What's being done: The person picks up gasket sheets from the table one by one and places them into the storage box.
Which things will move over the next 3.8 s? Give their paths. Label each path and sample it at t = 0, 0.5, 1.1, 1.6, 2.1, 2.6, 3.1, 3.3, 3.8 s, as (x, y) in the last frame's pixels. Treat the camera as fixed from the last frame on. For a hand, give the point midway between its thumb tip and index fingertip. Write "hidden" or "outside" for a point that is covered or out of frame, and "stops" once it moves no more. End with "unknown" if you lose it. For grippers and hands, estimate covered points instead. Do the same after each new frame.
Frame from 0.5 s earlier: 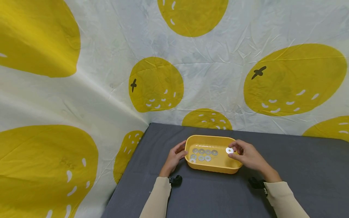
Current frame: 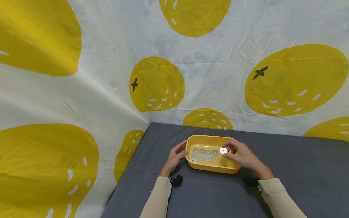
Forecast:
round silver gasket: (223, 151) (217, 152) (209, 154) (206, 157) (203, 160) (202, 161) stops
right hand: (227, 153) (220, 155) (212, 157) (208, 160) (206, 162) (206, 160) (218, 149) (228, 146) (245, 144)

